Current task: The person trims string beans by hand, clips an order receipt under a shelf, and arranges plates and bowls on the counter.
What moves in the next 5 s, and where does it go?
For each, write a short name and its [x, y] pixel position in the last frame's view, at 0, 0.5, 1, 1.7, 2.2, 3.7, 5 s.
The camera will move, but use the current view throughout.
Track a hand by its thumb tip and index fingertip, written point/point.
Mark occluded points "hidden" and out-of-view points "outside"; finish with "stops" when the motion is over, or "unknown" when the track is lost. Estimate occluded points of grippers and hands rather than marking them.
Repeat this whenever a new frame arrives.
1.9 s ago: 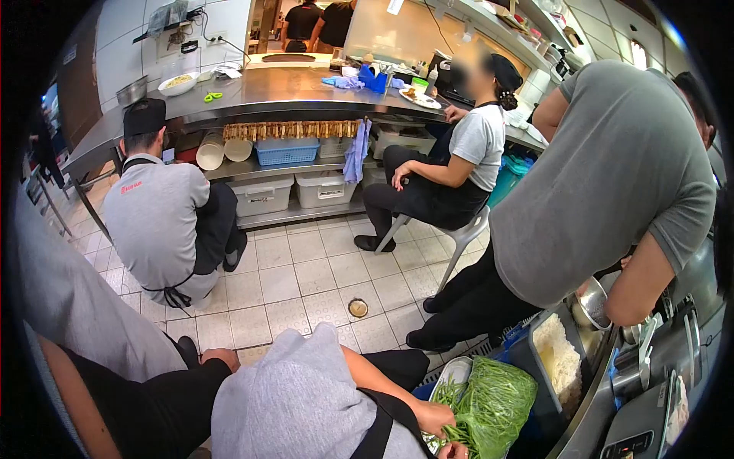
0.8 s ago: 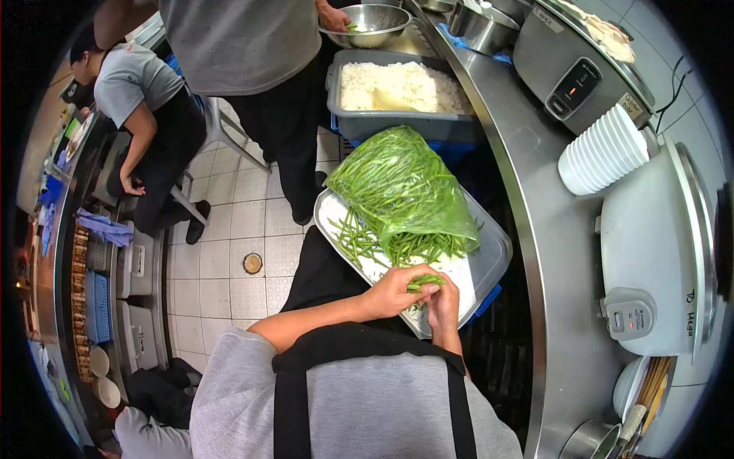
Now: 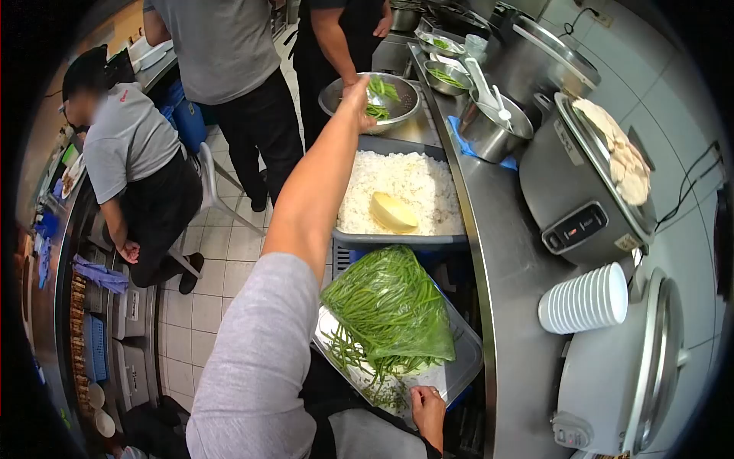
handful of string beans: [376, 111] [314, 92] hidden hidden hidden hidden hidden
left hand: [368, 77]/[374, 95] [177, 328]/[174, 326] [240, 429]/[252, 432] [87, 395]/[90, 393] unknown
right hand: [415, 391]/[416, 392] [277, 340]/[286, 342] [153, 328]/[151, 322] [51, 313]/[55, 316] unknown

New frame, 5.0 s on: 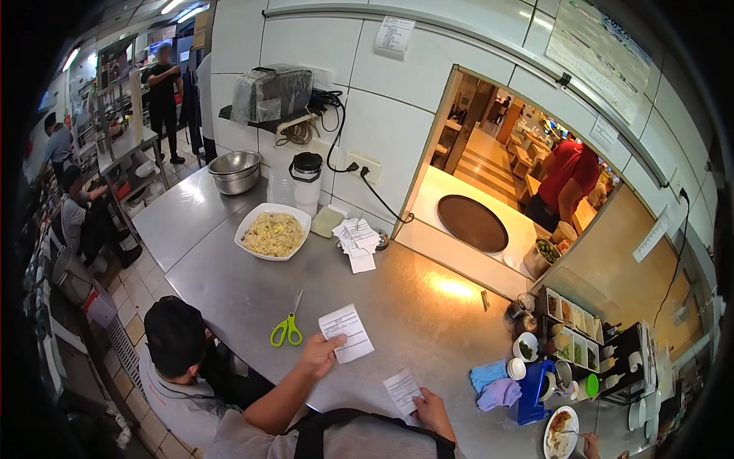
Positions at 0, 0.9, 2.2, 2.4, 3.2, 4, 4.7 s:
white order receipt: [346, 334] [346, 347] [345, 349] [343, 349] outside hidden hidden
white order receipt: [403, 391] [464, 312] [577, 113] [577, 113] hidden hidden hidden
left hand: [346, 340]/[350, 330] [342, 353]/[348, 336] [340, 352]/[346, 341] [339, 355]/[346, 339] outside outside outside
right hand: [414, 398]/[413, 396] [469, 325]/[466, 319] [541, 198]/[539, 191] [449, 358]/[455, 343] outside unknown

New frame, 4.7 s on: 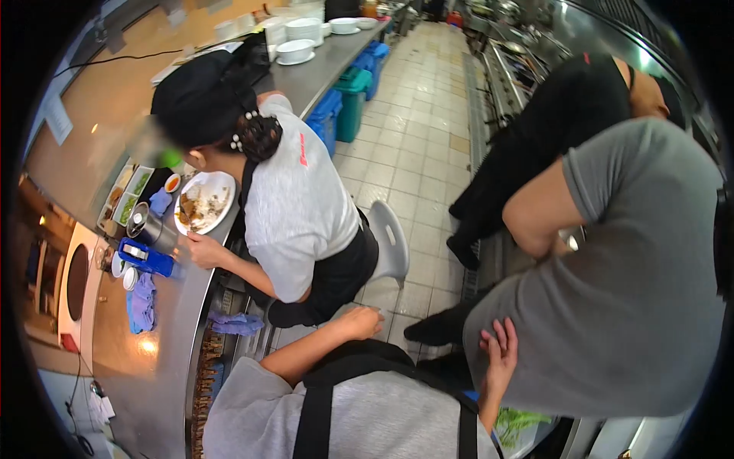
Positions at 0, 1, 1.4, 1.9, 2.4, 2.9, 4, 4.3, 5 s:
white order receipt: hidden [399, 222] [398, 169] [440, 104] [405, 60] [400, 38] outside outside outside
left hand: [380, 330]/[381, 319] [398, 232]/[393, 232] [399, 174]/[401, 167] [434, 112]/[440, 110] [406, 67]/[409, 64] [397, 40]/[400, 40] outside outside outside
right hand: [494, 339]/[507, 320] [576, 285]/[578, 288] [501, 228]/[502, 225] [471, 114]/[471, 114] [444, 70]/[443, 70] [432, 72]/[431, 75] [425, 30]/[425, 31] [408, 5]/[407, 6] [403, 4]/[403, 5]

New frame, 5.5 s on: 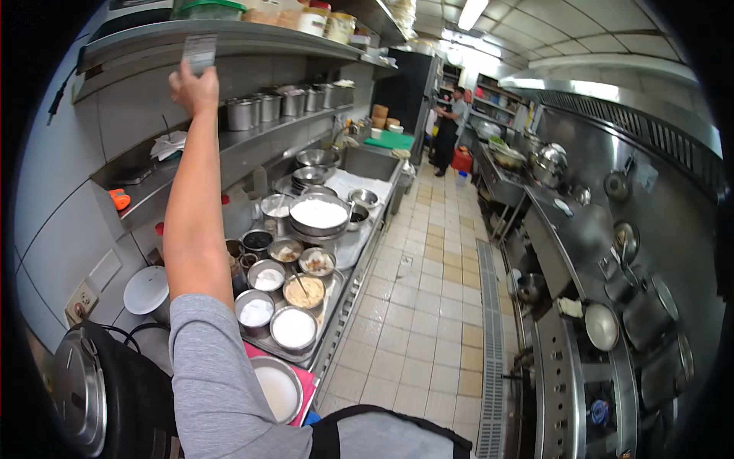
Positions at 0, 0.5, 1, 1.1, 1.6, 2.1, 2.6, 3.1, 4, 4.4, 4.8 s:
left hand: [215, 71]/[184, 58] [311, 364]/[298, 341] unknown
right hand: [389, 322]/[387, 325] [403, 437]/[403, 439] outside outside outside outside outside outside unknown

